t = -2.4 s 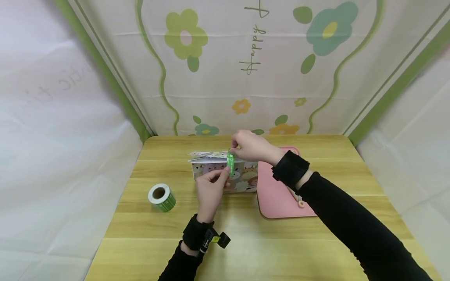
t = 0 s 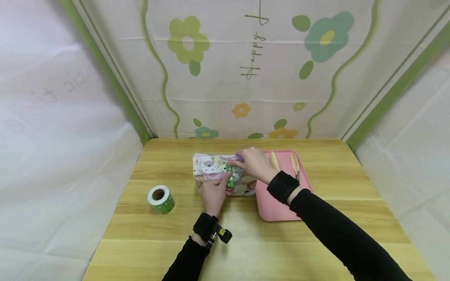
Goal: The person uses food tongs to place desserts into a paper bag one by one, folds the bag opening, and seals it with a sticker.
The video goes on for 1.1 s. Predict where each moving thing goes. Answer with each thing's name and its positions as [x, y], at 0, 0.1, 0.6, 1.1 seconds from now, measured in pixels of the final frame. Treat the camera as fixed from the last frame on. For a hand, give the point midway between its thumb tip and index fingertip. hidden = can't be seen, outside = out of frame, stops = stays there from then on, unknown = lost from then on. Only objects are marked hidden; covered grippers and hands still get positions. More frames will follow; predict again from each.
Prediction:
left hand: [230, 181] [230, 181] [230, 193] [230, 180]

